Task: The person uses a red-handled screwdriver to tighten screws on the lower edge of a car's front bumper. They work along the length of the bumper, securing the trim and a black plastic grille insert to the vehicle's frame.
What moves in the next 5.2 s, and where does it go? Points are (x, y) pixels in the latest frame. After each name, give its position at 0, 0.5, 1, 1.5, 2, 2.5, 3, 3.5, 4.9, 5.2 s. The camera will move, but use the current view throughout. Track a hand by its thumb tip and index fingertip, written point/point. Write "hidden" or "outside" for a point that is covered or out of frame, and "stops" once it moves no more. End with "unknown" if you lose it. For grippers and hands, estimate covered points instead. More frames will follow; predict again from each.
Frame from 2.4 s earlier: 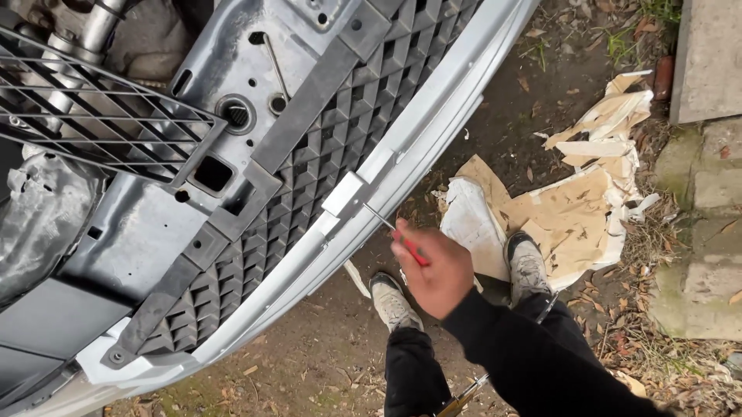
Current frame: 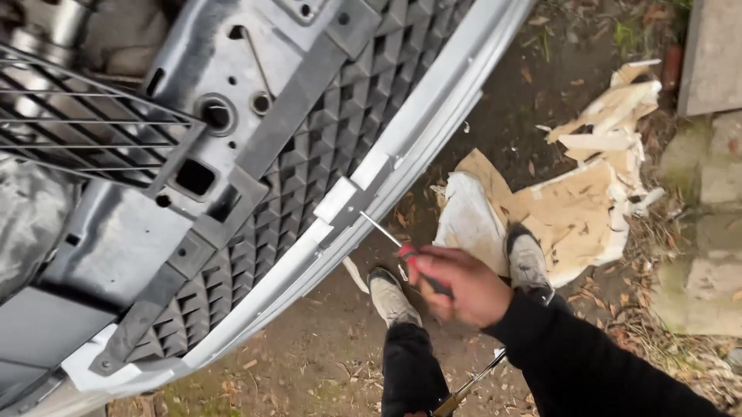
red-handled screwdriver: (407, 251) (498, 304) (583, 320) (507, 239) (485, 228) (481, 219) (487, 220) (477, 265) (407, 290) (399, 289)
chrome trim strip with gold emblem: hidden hidden (434, 368) (410, 259) (406, 246) (391, 245) (412, 240) (408, 252) (401, 252) (398, 252)
right hand: (420, 261)/(411, 264) (508, 306)/(484, 305) (538, 311)/(542, 323) (442, 252)/(472, 260) (423, 244)/(458, 250) (421, 228)/(452, 237) (426, 218)/(457, 237) (411, 256)/(431, 259) (365, 289)/(381, 294) (359, 292)/(375, 296)

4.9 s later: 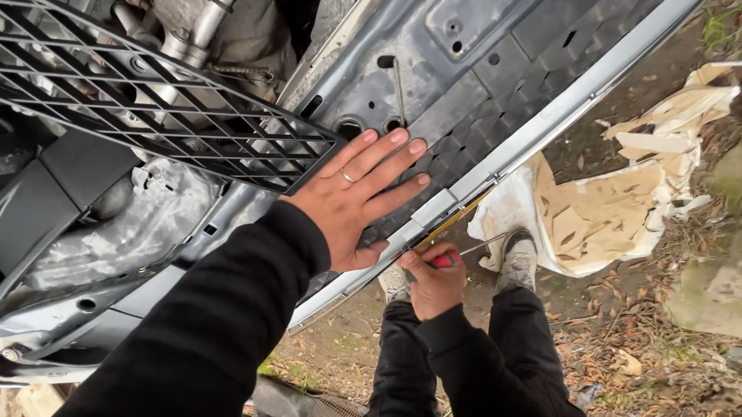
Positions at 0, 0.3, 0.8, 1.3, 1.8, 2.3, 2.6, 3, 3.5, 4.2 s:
red-handled screwdriver: (450, 257) (442, 256) (399, 292) (399, 291) (385, 300) (381, 297) (358, 316) (346, 319) (342, 316) (488, 228)
left hand: (379, 248)/(425, 176) (379, 250)/(423, 178) (374, 246)/(424, 175) (379, 248)/(426, 176) (380, 247)/(426, 177) (381, 249)/(426, 178) (378, 248)/(426, 176) (384, 248)/(428, 175) (384, 241)/(430, 173) (388, 229)/(429, 163)
right hand: (410, 253)/(424, 259) (403, 255)/(418, 261) (355, 297)/(373, 298) (357, 295)/(375, 296) (348, 299)/(361, 295) (344, 296)/(358, 296) (319, 322)/(334, 318) (307, 325)/(324, 319) (310, 320)/(324, 313) (455, 219)/(452, 207)

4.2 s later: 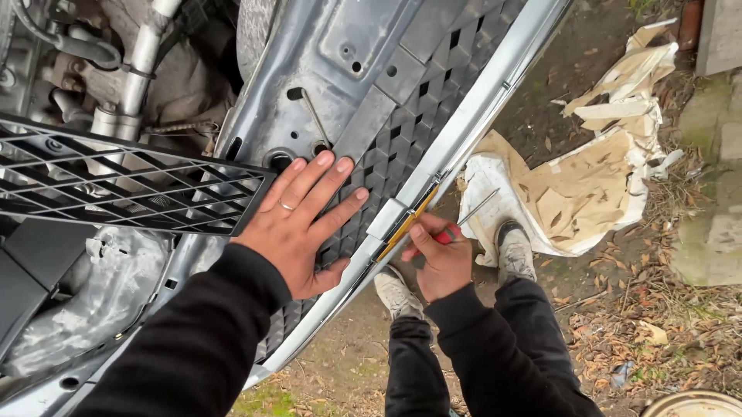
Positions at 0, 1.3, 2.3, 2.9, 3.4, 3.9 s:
red-handled screwdriver: (452, 231) (457, 190) (469, 128) (457, 156) (460, 174) (448, 177)
left hand: (345, 261)/(363, 191) (340, 254)/(355, 187) (328, 256)/(337, 189) stops
right hand: (418, 229)/(415, 218) (423, 182)/(434, 165) (448, 122)/(464, 91) (427, 155)/(437, 133) (424, 174)/(430, 159) (422, 176)/(417, 174)

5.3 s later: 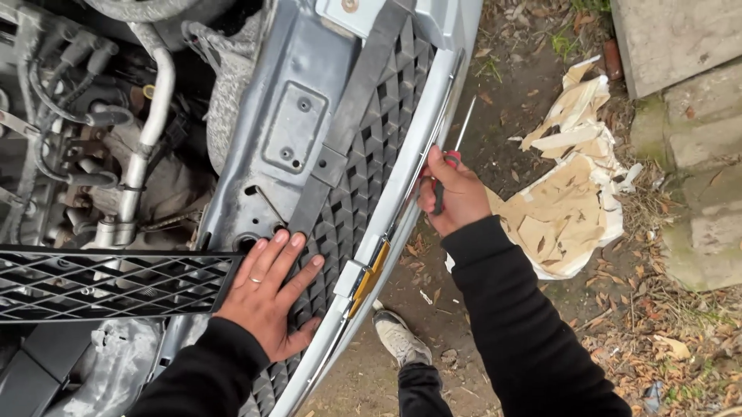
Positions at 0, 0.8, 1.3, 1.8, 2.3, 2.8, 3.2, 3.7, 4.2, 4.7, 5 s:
red-handled screwdriver: (453, 156) (469, 98) (466, 95) (458, 109) (446, 165) (450, 149) (447, 149) (423, 212) (427, 204) (416, 228) (400, 260)
right hand: (437, 151)/(432, 166) (445, 93)/(444, 112) (440, 95)/(441, 106) (434, 109)/(438, 119) (421, 164)/(424, 168) (430, 150)/(431, 154) (430, 147)/(427, 155) (404, 214)/(401, 203) (405, 209)/(406, 207) (398, 227)/(397, 225) (374, 270)/(381, 254)

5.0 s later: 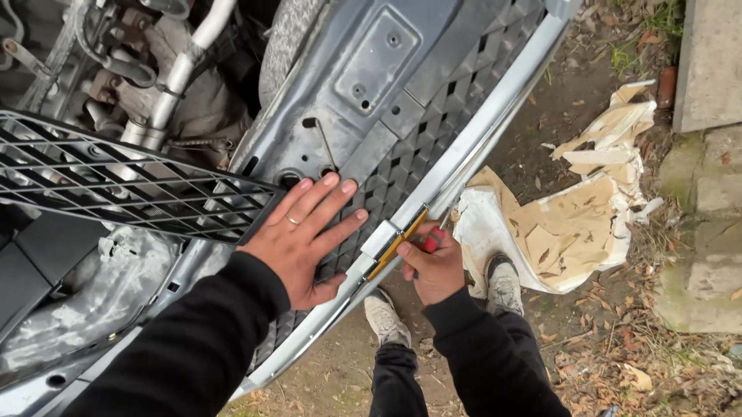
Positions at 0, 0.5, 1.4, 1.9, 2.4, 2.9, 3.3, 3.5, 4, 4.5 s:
red-handled screwdriver: (432, 240) (426, 251) (430, 209) (436, 219) (429, 221) (376, 325) (347, 334) (340, 341) (344, 341) (346, 338)
chrome trim strip with gold emblem: (394, 243) (397, 247) (414, 205) (402, 217) (391, 237) (360, 268) (327, 312) (307, 334) (309, 341) (312, 331)
left hand: (340, 275)/(363, 211) (341, 278)/(363, 212) (400, 219)/(376, 196) (369, 286)/(341, 257) (362, 284)/(341, 278) (299, 397)/(264, 392) (271, 411)/(246, 407) outside/(240, 415) outside (275, 416)/outside
right hand: (404, 245)/(413, 230) (404, 251)/(412, 254) (410, 208)/(413, 212) (411, 220)/(404, 196) (404, 221)/(413, 216) (348, 327)/(348, 310) (321, 346)/(330, 347) (317, 350)/(323, 348) (318, 348)/(324, 347) (322, 348)/(324, 333)

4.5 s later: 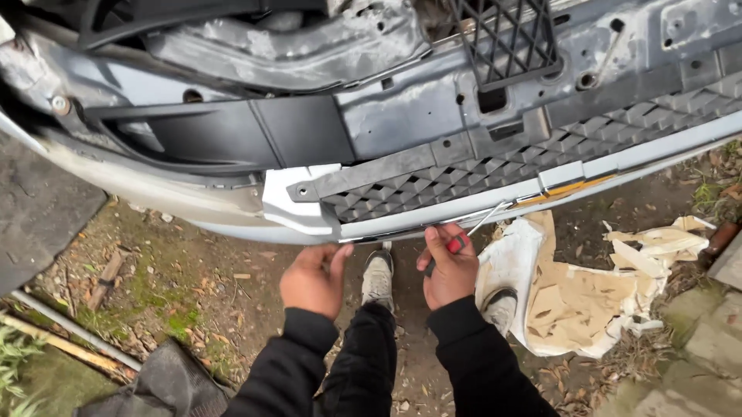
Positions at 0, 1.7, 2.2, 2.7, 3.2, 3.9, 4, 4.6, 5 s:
red-handled screwdriver: (458, 242) hidden hidden outside (445, 364) (342, 210) (353, 208) (358, 188) (357, 173)
chrome trim strip with gold emblem: (565, 190) (537, 185) (527, 176) (511, 180) stops
black plastic fog light cover: (238, 134) (238, 134) (238, 134) (238, 134) (238, 134) (225, 127) (241, 125) outside outside
left hand: (351, 252)/(335, 256) (385, 217)/(378, 246) (374, 212)/(346, 240) (354, 258)/(326, 260) (369, 277)/(365, 285) (229, 133)/(233, 160) (243, 126)/(247, 153) outside/(164, 14) (150, 2)/(163, 4)

